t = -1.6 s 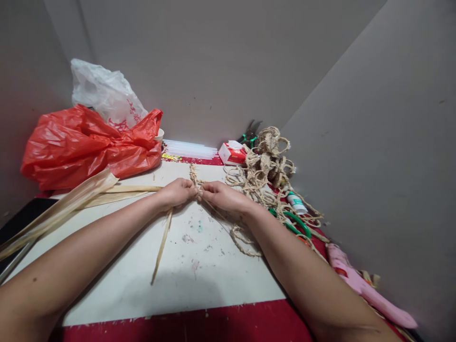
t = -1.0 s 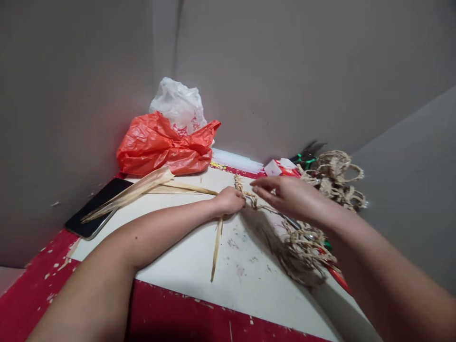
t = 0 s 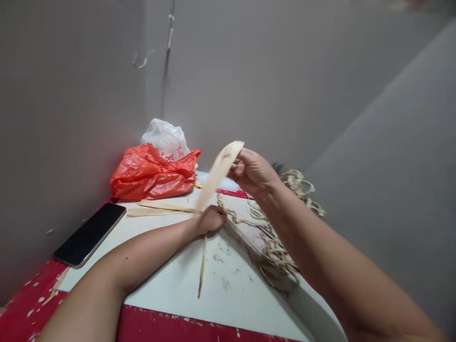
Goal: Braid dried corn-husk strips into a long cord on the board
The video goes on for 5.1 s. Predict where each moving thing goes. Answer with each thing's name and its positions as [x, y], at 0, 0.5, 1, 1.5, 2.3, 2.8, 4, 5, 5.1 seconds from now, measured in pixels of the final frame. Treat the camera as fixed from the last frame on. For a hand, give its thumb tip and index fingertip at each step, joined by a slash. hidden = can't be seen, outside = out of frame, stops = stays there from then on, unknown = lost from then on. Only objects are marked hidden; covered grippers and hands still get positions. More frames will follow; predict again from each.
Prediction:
wide dried corn husk: [217, 174] [252, 296] [218, 279] [211, 273] [248, 285] [262, 249] [153, 210] stops
right hand: [228, 153]/[230, 153] [237, 229]/[238, 234] [229, 226]/[231, 231] [228, 229]/[230, 234] [240, 221]/[240, 227] [352, 208]/[349, 218] [203, 172]/[197, 187] [238, 210]/[235, 213] [236, 211]/[234, 213]

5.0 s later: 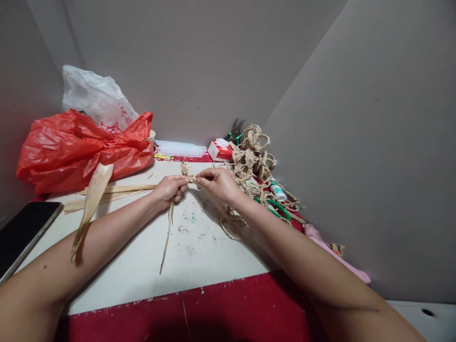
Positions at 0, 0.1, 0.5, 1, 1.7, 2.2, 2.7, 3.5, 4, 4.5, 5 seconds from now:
left hand: [192, 181]/[192, 182] [192, 180]/[192, 182] [193, 180]/[188, 188] [192, 179]/[189, 185] [194, 182]/[189, 187] [190, 185]/[191, 191] [190, 186]/[187, 195] [192, 185]/[188, 193] [193, 183]/[188, 191] [194, 187]/[194, 193] [190, 193]/[191, 199]
right hand: [195, 179]/[194, 183] [194, 180]/[193, 183] [196, 182]/[196, 186] [197, 182]/[197, 185] [196, 183]/[198, 182] [198, 185]/[197, 188] [194, 187]/[196, 193] [188, 199]/[189, 198] [191, 181]/[193, 192] [190, 183]/[199, 194] [191, 189]/[193, 192]

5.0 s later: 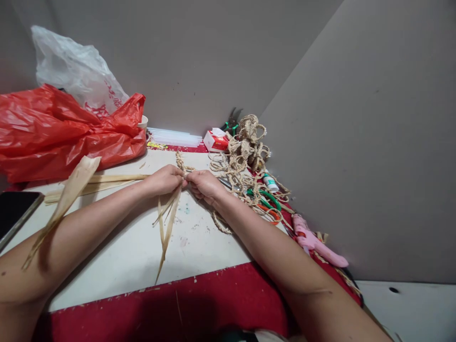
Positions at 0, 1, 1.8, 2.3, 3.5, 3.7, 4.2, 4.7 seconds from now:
left hand: [184, 183]/[184, 190] [189, 181]/[189, 185] [188, 183]/[183, 186] [187, 183]/[185, 186] [183, 177]/[175, 178] [183, 179]/[176, 178] [184, 181]/[184, 183] unknown
right hand: [185, 180]/[186, 183] [185, 180]/[189, 186] [188, 184]/[193, 190] [191, 182]/[195, 190] [181, 176]/[196, 186] [181, 178]/[197, 186] [184, 183]/[184, 187] [182, 181]/[194, 184]

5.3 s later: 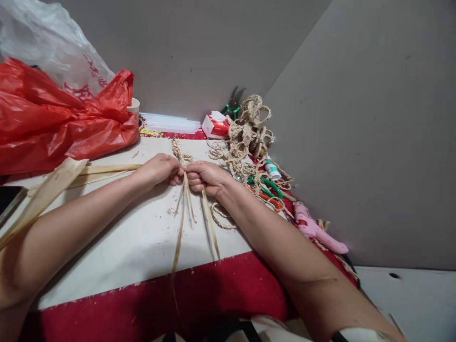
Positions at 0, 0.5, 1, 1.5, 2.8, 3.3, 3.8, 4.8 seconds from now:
right hand: [182, 170]/[184, 174] [182, 171]/[188, 176] [181, 175]/[185, 181] [184, 180]/[188, 192] [179, 168]/[192, 177] [183, 172]/[187, 180] [182, 175]/[196, 175] [184, 176]/[185, 183]

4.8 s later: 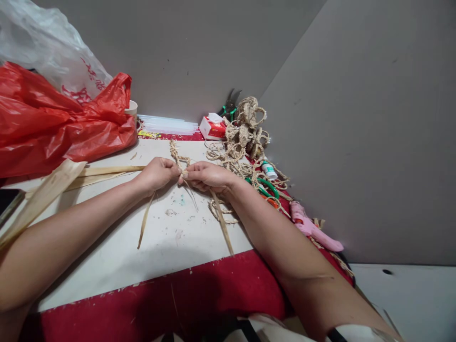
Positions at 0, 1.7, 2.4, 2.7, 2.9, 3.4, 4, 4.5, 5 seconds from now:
wide dried corn husk: [44, 196] [198, 232] [169, 232] [167, 231] [173, 230] [195, 204] [198, 224] [192, 240] [103, 201]
right hand: [182, 178]/[183, 185] [187, 189]/[190, 184] [178, 186]/[182, 196] [182, 188]/[186, 191] [181, 185]/[187, 189] [193, 173]/[197, 184] [375, 145]/[401, 158] [171, 213]/[192, 215] [158, 146]/[158, 154]

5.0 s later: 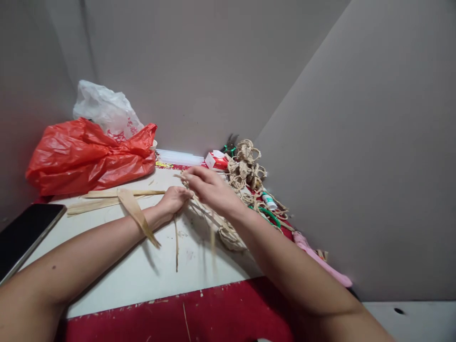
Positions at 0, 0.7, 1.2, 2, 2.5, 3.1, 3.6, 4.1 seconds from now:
left hand: [192, 186]/[192, 188] [194, 196]/[192, 198] [196, 193]/[194, 200] [196, 194]/[192, 201] [193, 197]/[191, 203] [190, 200]/[193, 208] [193, 208]/[197, 208] [191, 191]/[193, 192]
right hand: [182, 176]/[181, 181] [198, 197]/[201, 201] [200, 199]/[203, 203] [195, 198]/[199, 204] [194, 202]/[200, 207] [193, 199]/[196, 209] [193, 202]/[205, 208] [196, 198]/[198, 201]

